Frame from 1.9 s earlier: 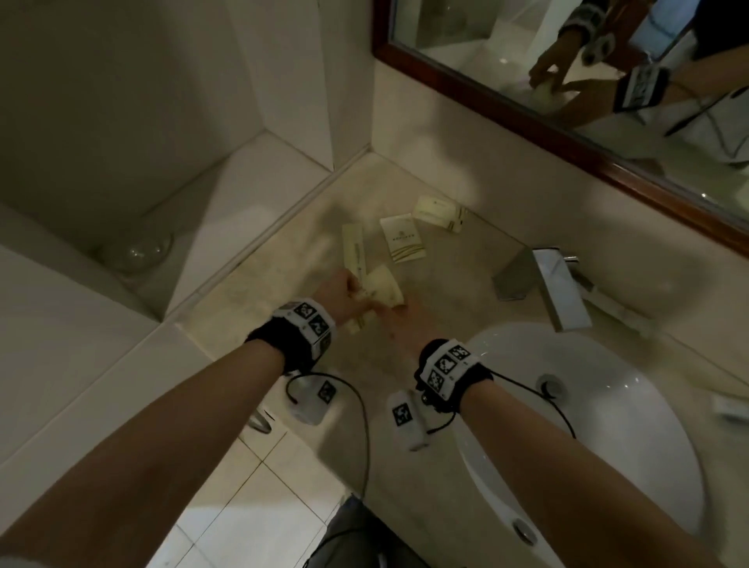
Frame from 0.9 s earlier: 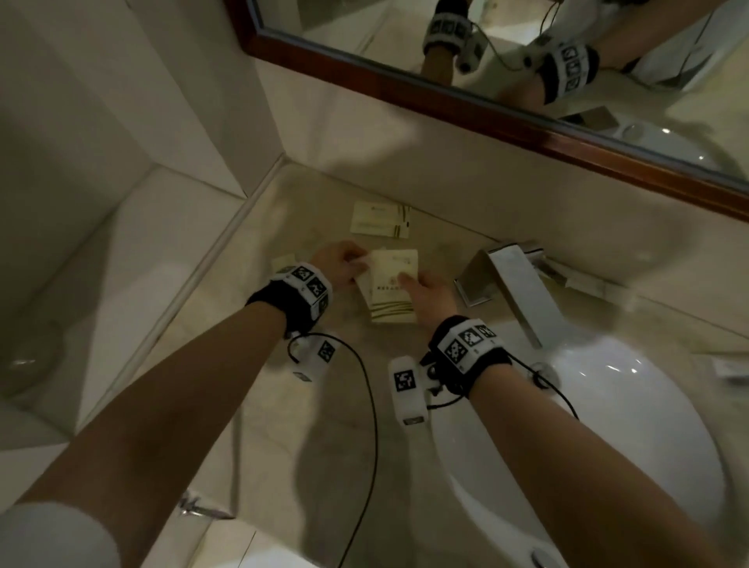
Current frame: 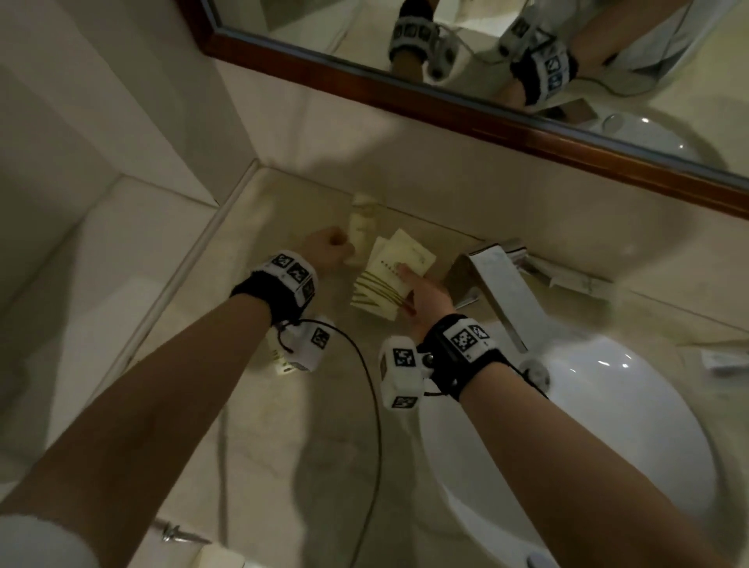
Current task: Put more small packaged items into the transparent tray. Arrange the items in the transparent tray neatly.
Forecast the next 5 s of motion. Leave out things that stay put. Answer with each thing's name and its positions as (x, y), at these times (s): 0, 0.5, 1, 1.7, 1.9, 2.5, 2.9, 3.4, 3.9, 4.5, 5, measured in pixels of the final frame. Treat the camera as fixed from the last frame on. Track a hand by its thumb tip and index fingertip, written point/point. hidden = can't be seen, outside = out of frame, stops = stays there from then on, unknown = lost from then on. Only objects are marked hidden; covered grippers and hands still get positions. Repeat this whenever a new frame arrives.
yellow striped sachet: (396, 272) (379, 306) (413, 358) (714, 543) outside outside outside outside outside outside outside
yellow striped sachet: (371, 276) (356, 317) (392, 375) hidden hidden hidden hidden hidden hidden hidden hidden
yellow striped sachet: (363, 230) (357, 283) (390, 334) hidden hidden hidden hidden hidden hidden hidden hidden
long narrow yellow packet: (281, 351) (280, 319) (290, 291) (581, 433) outside outside outside (732, 558) stops
left hand: (351, 244)/(351, 246) (290, 302)/(253, 282) (299, 322)/(288, 309) (679, 524)/(640, 486) outside outside outside outside outside outside outside
right hand: (393, 269)/(396, 276) (376, 298)/(376, 301) (412, 355)/(424, 348) outside/(722, 528) outside outside outside outside outside outside outside

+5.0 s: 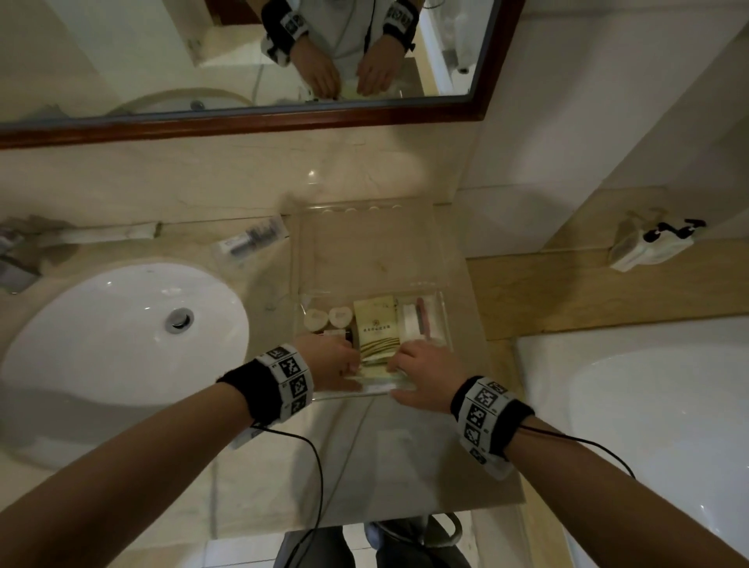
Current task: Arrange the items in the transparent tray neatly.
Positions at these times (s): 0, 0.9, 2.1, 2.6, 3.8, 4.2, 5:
long white packet: (101, 234) (101, 234) (107, 235) (163, 220) (398, 337) (401, 356) (383, 368)
clear packet with dark item: (253, 240) (253, 240) (244, 236) (215, 223) (415, 325) (368, 326) (368, 326)
left hand: (357, 383)/(353, 366) (299, 314)/(294, 317) (115, 227)/(121, 224) (139, 218)/(146, 218) (392, 332)/(392, 324) (367, 362)/(369, 350) (357, 369)/(353, 360)
right hand: (388, 388)/(388, 367) (334, 306)/(334, 306) (241, 253)/(239, 233) (220, 226)/(231, 219) (408, 323)/(408, 322) (437, 344)/(441, 344) (407, 370)/(405, 365)

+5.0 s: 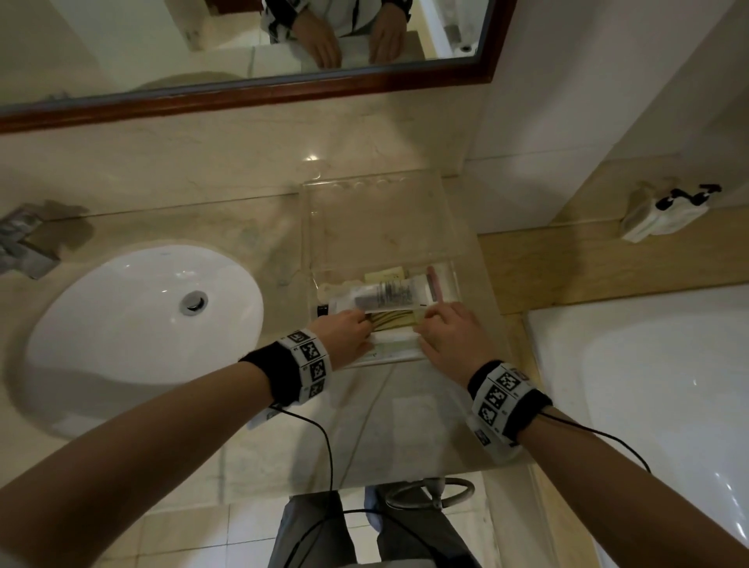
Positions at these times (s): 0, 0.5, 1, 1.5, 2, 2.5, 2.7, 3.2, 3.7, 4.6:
long white packet: (396, 338) (395, 337) (394, 335) (375, 339) stops
clear packet with dark item: (380, 295) (380, 295) (380, 295) (383, 287) (367, 287) stops
left hand: (371, 338)/(366, 330) (364, 332)/(367, 329) (371, 323)/(368, 318) (363, 304)/(370, 275) (344, 299)/(350, 271) (336, 305)/(347, 283) (323, 326)/(336, 308) (335, 317)/(353, 290) (334, 323)/(351, 295) (368, 322)/(360, 282)
right hand: (420, 336)/(418, 333) (420, 329)/(420, 331) (420, 328)/(420, 323) (412, 305)/(405, 298) (389, 297)/(385, 291) (383, 290)/(380, 284) (386, 289)/(384, 289) (391, 286)/(385, 282) (390, 284)/(383, 282) (368, 313)/(379, 274)

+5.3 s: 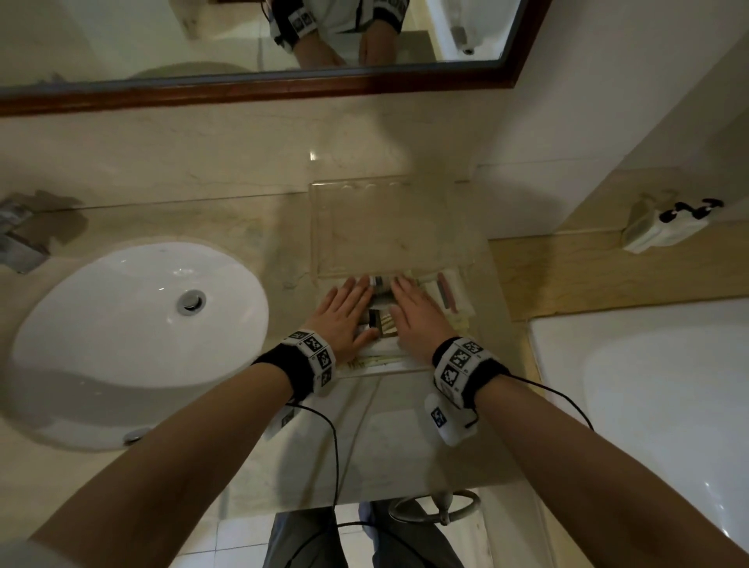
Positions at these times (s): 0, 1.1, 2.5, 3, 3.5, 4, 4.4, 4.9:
long white packet: (384, 348) (384, 348) (421, 345) (418, 348) (408, 343) stops
left hand: (381, 327)/(371, 284) (369, 317)/(369, 284) (387, 348)/(380, 353) (387, 335)/(382, 338) (393, 345)/(377, 310) (413, 324)/(395, 279) (412, 324)/(401, 282) (412, 322)/(401, 281)
right hand: (392, 303)/(393, 279) (444, 313)/(448, 275) (446, 357)/(445, 347) (440, 343)/(445, 345) (431, 327)/(443, 285) (409, 305)/(419, 268) (409, 304)/(422, 273) (409, 305)/(411, 273)

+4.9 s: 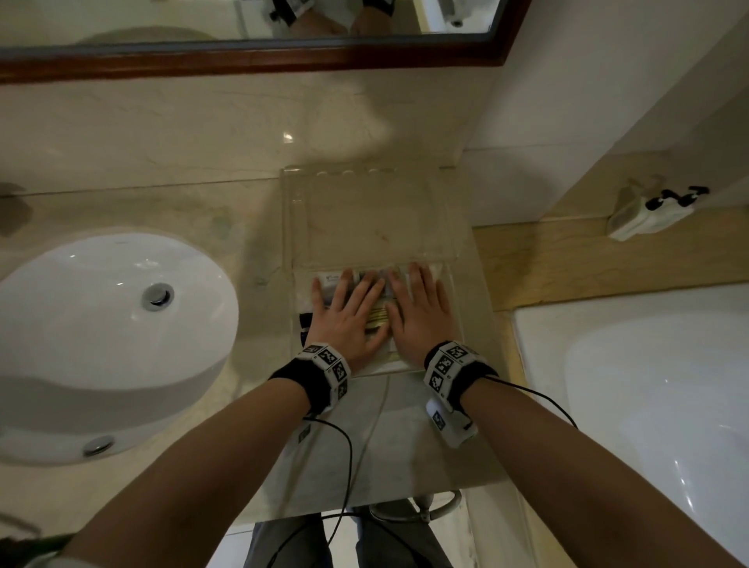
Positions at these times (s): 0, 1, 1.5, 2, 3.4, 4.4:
left hand: (392, 321)/(381, 276) (354, 334)/(324, 289) (364, 330)/(337, 283) (365, 318)/(378, 272) (323, 333)/(321, 313) (332, 318)/(327, 291)
right hand: (389, 302)/(392, 268) (364, 330)/(372, 286) (379, 313)/(392, 273) (412, 307)/(425, 268) (430, 332)/(426, 316) (430, 317)/(437, 295)

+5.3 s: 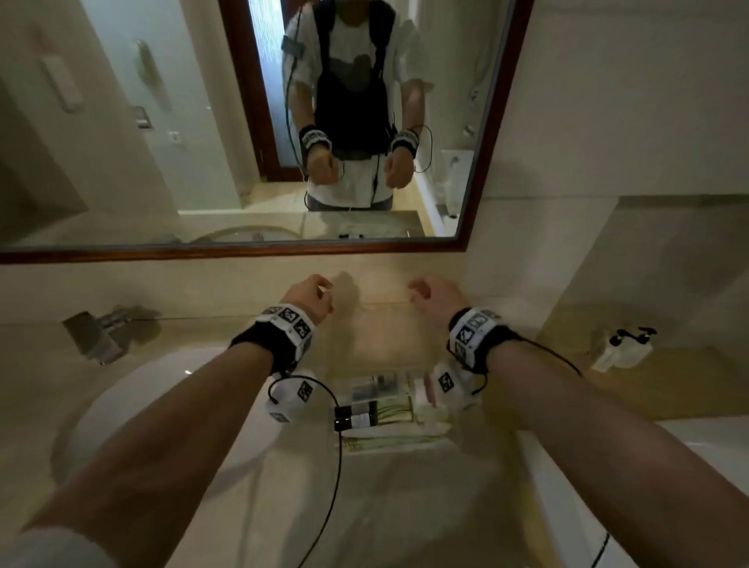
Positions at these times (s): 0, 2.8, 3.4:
transparent lidded tray: (391, 410) (388, 395) (388, 386)
left hand: (326, 290)/(329, 286) (330, 388)/(325, 397) (336, 392)/(327, 400)
right hand: (413, 290)/(407, 285) (446, 391)/(445, 395) (441, 384)/(451, 400)

